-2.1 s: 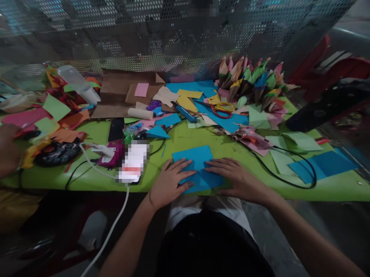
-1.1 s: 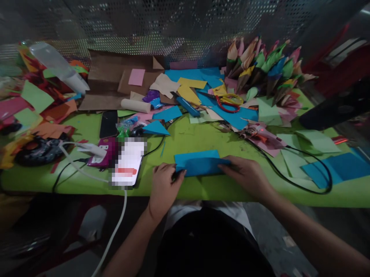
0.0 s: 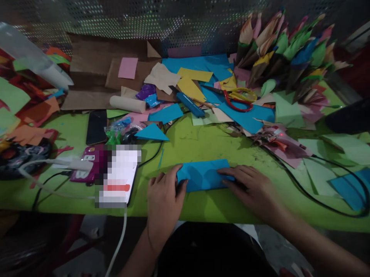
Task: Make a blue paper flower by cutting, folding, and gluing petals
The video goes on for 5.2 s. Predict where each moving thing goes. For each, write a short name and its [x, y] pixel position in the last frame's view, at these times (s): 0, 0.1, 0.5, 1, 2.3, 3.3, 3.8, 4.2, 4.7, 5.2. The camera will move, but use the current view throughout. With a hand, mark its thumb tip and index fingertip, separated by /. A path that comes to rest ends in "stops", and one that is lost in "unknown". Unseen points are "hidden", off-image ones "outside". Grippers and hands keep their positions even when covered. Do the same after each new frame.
blue square paper sheet: [203, 175] [204, 175] [203, 174] [204, 175] [205, 172] [205, 173] [204, 175] [204, 180] [204, 185] [205, 193]
left hand: [183, 178]/[182, 167] [183, 179]/[182, 166] [184, 178]/[182, 167] [180, 180]/[184, 172] [185, 184]/[200, 176] [204, 206]/[207, 184] [179, 209]/[189, 190] [184, 194]/[182, 172] [186, 184]/[194, 170] [202, 212]/[208, 188]
right hand: [224, 178]/[217, 173] [225, 178]/[217, 173] [224, 179]/[216, 172] [225, 179]/[216, 172] [223, 177]/[217, 171] [215, 212]/[204, 191] [229, 209]/[217, 190] [228, 208]/[216, 190] [222, 196]/[209, 179] [227, 196]/[196, 180]

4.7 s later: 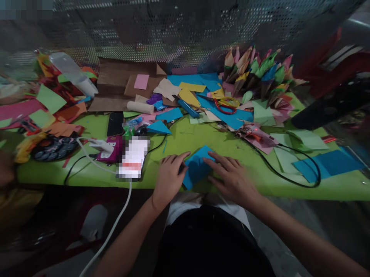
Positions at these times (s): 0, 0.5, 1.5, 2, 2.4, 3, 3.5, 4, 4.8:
blue square paper sheet: [198, 165] [197, 168] [203, 158] stops
left hand: [184, 165]/[190, 154] [194, 180]/[199, 161] [189, 170]/[190, 171] [185, 159]/[185, 153] [185, 159]/[185, 150] [185, 159]/[186, 152] [186, 159]/[188, 156] [188, 160]/[194, 155] [202, 179]/[203, 164]
right hand: [212, 174]/[201, 161] [215, 174]/[191, 160] [225, 165]/[217, 165] [220, 158]/[213, 147] [220, 158]/[211, 157] stops

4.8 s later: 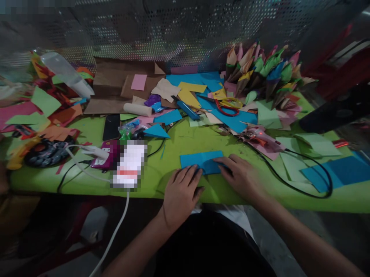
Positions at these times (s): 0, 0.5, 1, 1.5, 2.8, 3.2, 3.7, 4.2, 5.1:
blue square paper sheet: [202, 162] [203, 159] [203, 162] [203, 163] [209, 162] [211, 162] [209, 148] [210, 140] [215, 126]
left hand: [203, 187]/[203, 171] [204, 189]/[203, 175] [194, 192]/[197, 173] [189, 194]/[192, 175] [185, 173]/[182, 152] [195, 160]/[195, 151] [192, 144]/[193, 145] [191, 148]/[193, 147] [201, 144]/[201, 145]
right hand: [219, 165]/[214, 163] [210, 185]/[202, 172] [227, 189]/[216, 176] [229, 189]/[221, 175] [239, 168]/[228, 169] [241, 162]/[231, 165] [236, 147]/[225, 144] [233, 143]/[236, 145] [223, 148]/[223, 137]

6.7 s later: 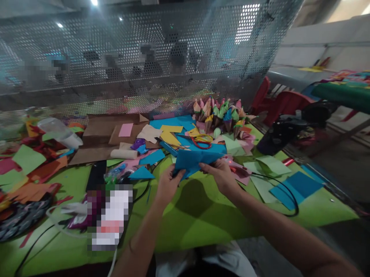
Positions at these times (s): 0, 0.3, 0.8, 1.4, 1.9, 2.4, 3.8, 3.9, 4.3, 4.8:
blue square paper sheet: [195, 158] [190, 159] [190, 160] [195, 161] [195, 178] [192, 195] [198, 198] [198, 198] [195, 195] [208, 170]
left hand: [186, 170]/[183, 173] [185, 168]/[182, 171] [184, 170]/[181, 175] [183, 169]/[179, 168] [187, 171]/[184, 177] [190, 175]/[187, 180] [195, 181]/[195, 184] [195, 181]/[195, 185] [193, 177]/[193, 180] [191, 179]/[189, 179]
right hand: [198, 164]/[202, 168] [210, 151]/[212, 157] [206, 157]/[208, 151] [203, 162]/[212, 166] [198, 171]/[201, 167] [194, 177]/[195, 170] [196, 172]/[200, 175] [198, 170]/[200, 172] [197, 170]/[200, 168] [211, 154]/[216, 159]

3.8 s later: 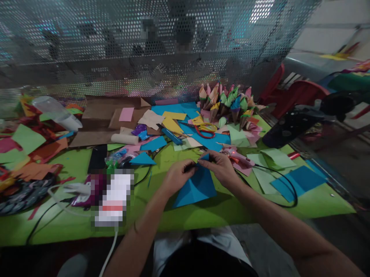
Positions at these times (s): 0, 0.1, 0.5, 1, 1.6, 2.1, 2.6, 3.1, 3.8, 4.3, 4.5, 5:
blue square paper sheet: [198, 185] [198, 186] [195, 182] [210, 159] [196, 143] [196, 141] [201, 144] [195, 153] [184, 152] [182, 151] [183, 154] [190, 146]
left hand: [196, 169]/[196, 172] [196, 169]/[195, 173] [194, 165]/[193, 168] [191, 167]/[190, 167] [181, 157]/[180, 159] [179, 156]/[178, 159] [179, 158]/[180, 160] [177, 158]/[181, 155] [169, 152]/[173, 150] [166, 150]/[171, 148] [169, 150]/[174, 147] [177, 154]/[180, 146]
right hand: [198, 160]/[201, 163] [200, 158]/[202, 160] [199, 158]/[202, 157] [215, 143]/[219, 148] [211, 145]/[209, 144] [208, 149]/[210, 144] [205, 149]/[205, 148] [183, 157]/[195, 159] [171, 149]/[177, 146] [172, 159]/[180, 158] [168, 163]/[184, 164] [174, 154]/[186, 159]

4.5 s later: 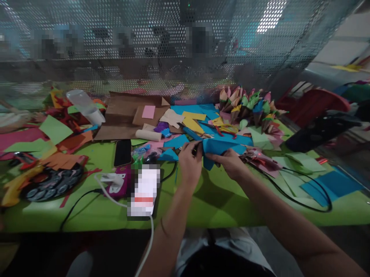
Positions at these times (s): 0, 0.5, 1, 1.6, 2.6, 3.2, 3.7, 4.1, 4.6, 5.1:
blue square paper sheet: [215, 149] [221, 142] [219, 142] [221, 142] [218, 144] [217, 146] [216, 148] [219, 146] [221, 144] [222, 143]
left hand: [199, 145]/[203, 143] [206, 149]/[208, 142] [207, 152]/[204, 144] [207, 152]/[207, 151] [201, 148]/[202, 150] [200, 149]/[203, 149] [199, 148]/[202, 147] [206, 150]/[207, 143] [208, 151]/[208, 140] [210, 151]/[210, 143]
right hand: [203, 156]/[216, 159] [207, 148]/[215, 155] [208, 147]/[214, 150] [207, 146]/[216, 155] [209, 151]/[209, 147] [206, 152]/[208, 152] [205, 155]/[207, 156] [205, 149]/[209, 151] [207, 148]/[210, 148] [208, 146]/[213, 148]

